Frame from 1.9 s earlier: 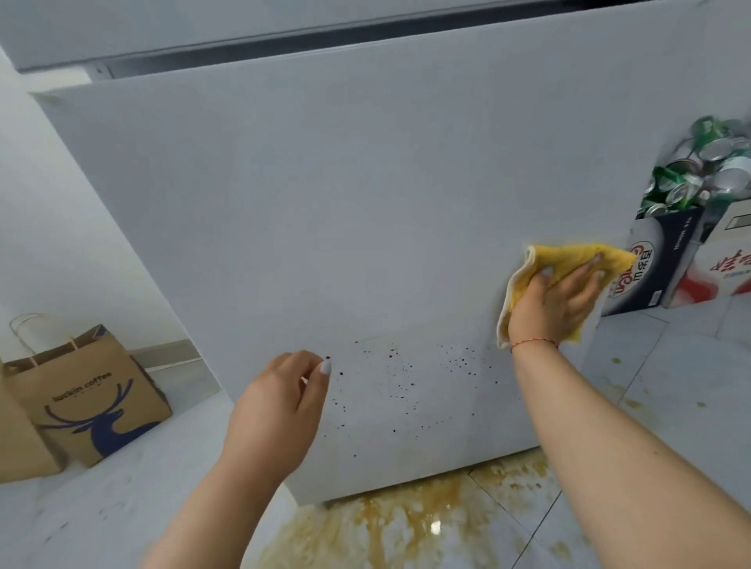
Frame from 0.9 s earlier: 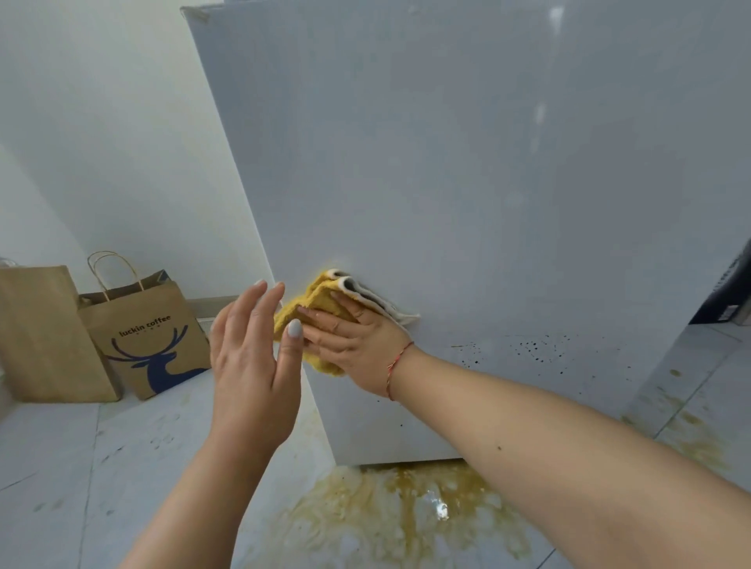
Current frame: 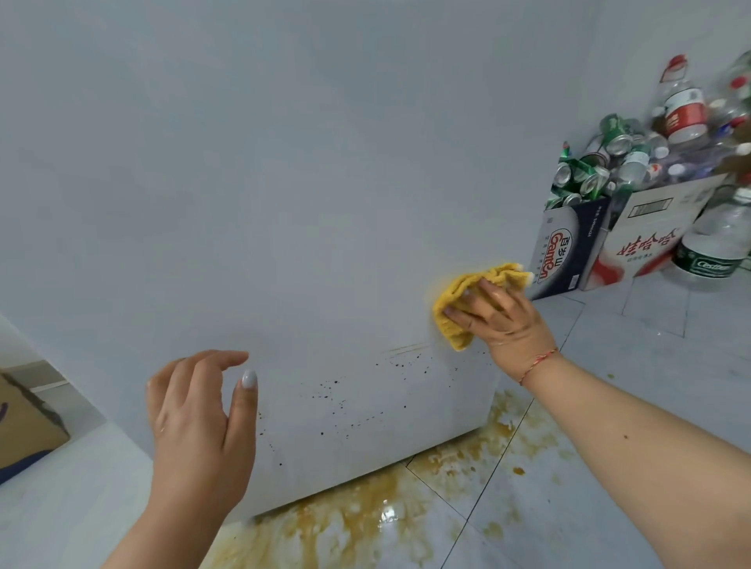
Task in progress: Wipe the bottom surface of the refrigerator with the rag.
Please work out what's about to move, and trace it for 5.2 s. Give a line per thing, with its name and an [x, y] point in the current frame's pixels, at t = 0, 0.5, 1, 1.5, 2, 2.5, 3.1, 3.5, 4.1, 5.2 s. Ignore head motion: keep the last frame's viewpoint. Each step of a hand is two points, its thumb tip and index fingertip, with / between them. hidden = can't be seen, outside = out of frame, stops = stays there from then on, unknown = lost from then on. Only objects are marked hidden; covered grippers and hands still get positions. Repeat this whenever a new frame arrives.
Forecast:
yellow and grey rag: [475, 299] [503, 380] [361, 434] [291, 502] outside [293, 503] [330, 495] [487, 407] [470, 341] [180, 420]
left hand: [243, 369]/[245, 359] [250, 427]/[259, 421] [265, 446]/[295, 455] [212, 438]/[230, 439] [214, 521]/[192, 535] [225, 478]/[214, 510] [321, 502]/[332, 462] [369, 473]/[373, 456] [278, 482]/[283, 470] [95, 519]/[121, 532]
right hand: [483, 306]/[445, 294] [513, 373]/[510, 363] [373, 395]/[334, 402] [328, 417]/[293, 468] [277, 505]/[281, 560] [326, 445]/[326, 459] [381, 433]/[344, 478] [507, 379]/[503, 388] [478, 333]/[506, 333] [188, 454]/[140, 454]

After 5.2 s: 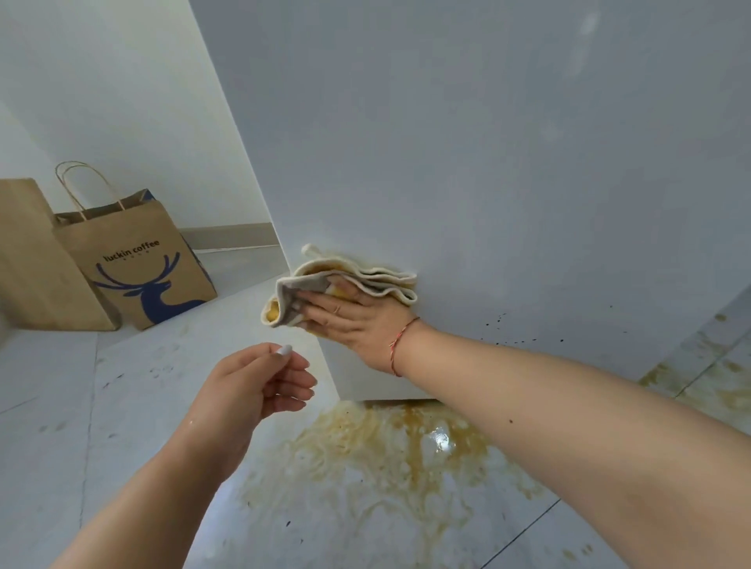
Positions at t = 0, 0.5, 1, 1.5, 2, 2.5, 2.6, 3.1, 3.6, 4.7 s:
yellow and grey rag: [340, 291] [467, 301] [678, 286] [566, 307] [665, 305] [655, 343] [642, 350] [534, 371] [474, 335] [453, 453]
left hand: [284, 352]/[305, 370] [403, 314]/[415, 321] [510, 268]/[556, 228] [496, 273]/[536, 237] [496, 298]/[535, 262] [483, 332]/[516, 298] [479, 338]/[510, 304] [430, 392]/[444, 366] [400, 398]/[405, 390] [421, 468]/[419, 444]
right hand: [345, 324]/[304, 311] [487, 323]/[442, 321] [637, 296]/[716, 270] [537, 304]/[591, 307] [668, 288]/[709, 306] [699, 325]/[690, 346] [681, 337]/[650, 344] [569, 349]/[522, 359] [493, 319]/[493, 338] [482, 412]/[460, 410]

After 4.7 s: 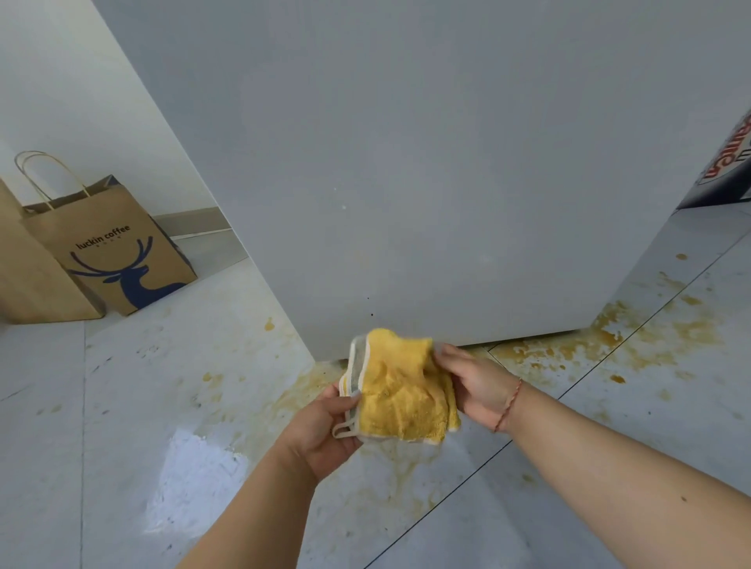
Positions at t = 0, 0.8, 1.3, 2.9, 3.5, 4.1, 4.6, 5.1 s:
yellow and grey rag: [399, 387] [376, 400] [352, 375] [296, 226] [396, 333] [427, 352] [455, 324] [524, 294]
left hand: [370, 402]/[371, 384] [344, 408]/[354, 386] [318, 377]/[329, 366] [255, 248]/[255, 231] [357, 344]/[361, 332] unknown
right hand: [422, 347]/[405, 349] [382, 399]/[392, 383] [366, 371]/[366, 368] [333, 224]/[332, 214] [432, 337]/[431, 329] [450, 356]/[455, 351] [480, 331]/[480, 320] [553, 296]/[556, 286]

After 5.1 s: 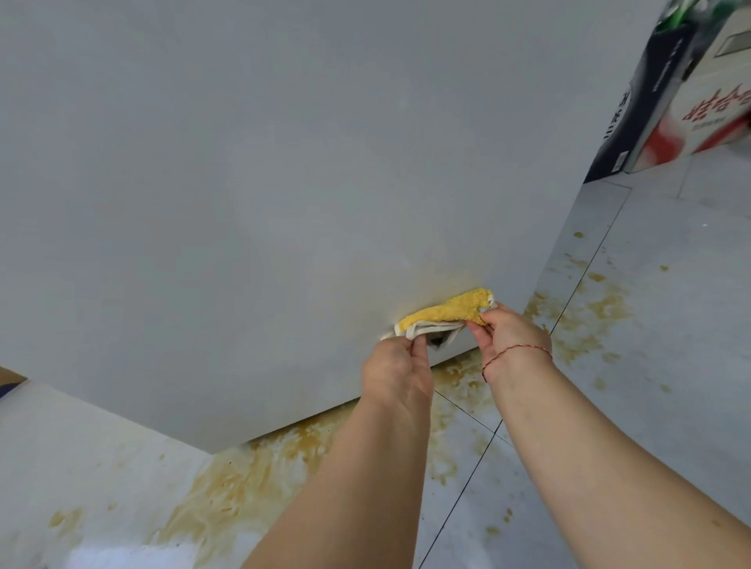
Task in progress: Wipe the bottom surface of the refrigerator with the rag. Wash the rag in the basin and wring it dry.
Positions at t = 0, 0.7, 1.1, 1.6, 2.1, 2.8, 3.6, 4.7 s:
yellow and grey rag: [444, 317] [449, 331] [466, 321] [487, 307] [470, 191] [521, 257] [39, 336] hidden
left hand: [412, 341]/[406, 334] [422, 371]/[433, 370] [391, 382]/[404, 378] [356, 373]/[376, 364] [313, 275]/[341, 259] [292, 277]/[324, 261] outside unknown
right hand: [475, 314]/[476, 300] [470, 299]/[474, 316] unknown

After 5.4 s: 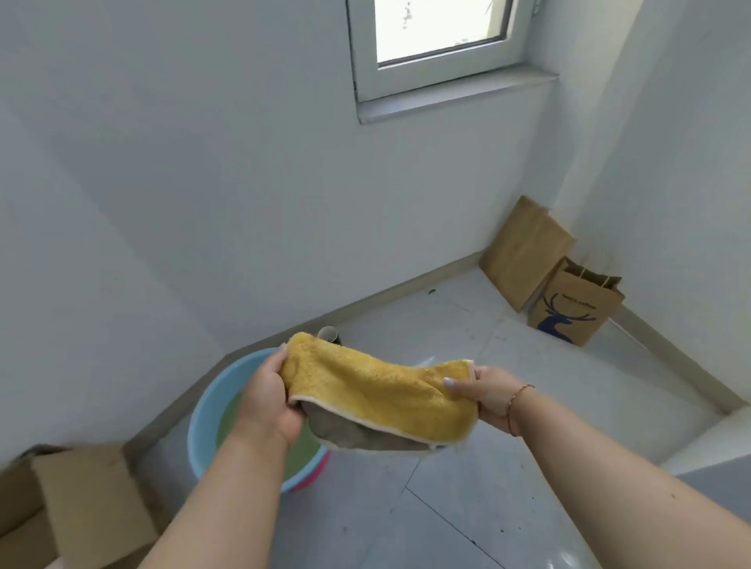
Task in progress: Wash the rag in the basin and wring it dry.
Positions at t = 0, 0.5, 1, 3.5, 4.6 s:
yellow and grey rag: [378, 397] [241, 415] [253, 425] [252, 428] [250, 421]
left hand: [297, 351]/[317, 347] [163, 431]/[167, 408] [216, 452]/[208, 441] [235, 419]/[243, 418] [226, 414]/[223, 406]
right hand: [442, 384]/[438, 385] [301, 380]/[306, 366] [296, 395]/[288, 372] [250, 408]/[261, 410] [242, 418]/[240, 425]

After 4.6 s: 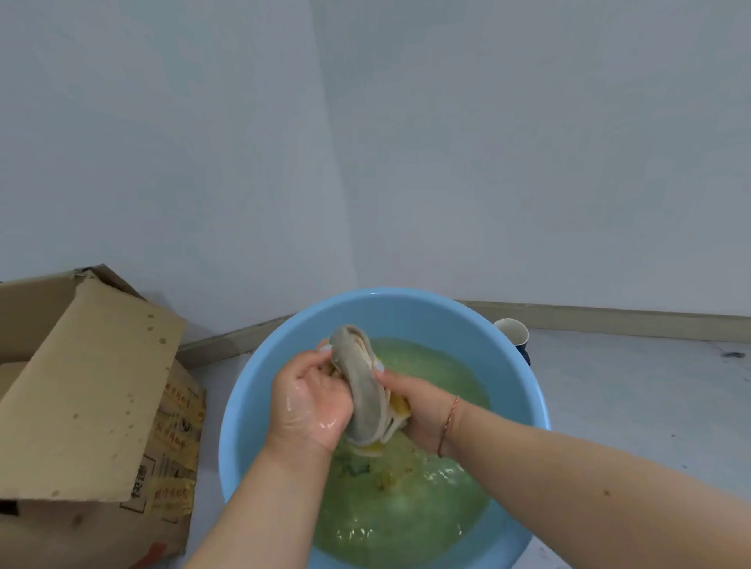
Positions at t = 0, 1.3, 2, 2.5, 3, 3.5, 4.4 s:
yellow and grey rag: [368, 393] [376, 385] [390, 424] [408, 383] [388, 433] [393, 431] [375, 342]
left hand: [335, 350]/[337, 336] [382, 388]/[387, 390] [387, 473]/[377, 455] [354, 405]/[367, 330] [364, 437]/[372, 439] [410, 469]/[408, 452] [337, 338]/[330, 324]
right hand: [357, 378]/[346, 391] [386, 401]/[389, 373] [398, 425]/[395, 400] [396, 414]/[403, 411] [404, 433]/[391, 416] [397, 428]/[396, 416] [392, 322]/[390, 336]

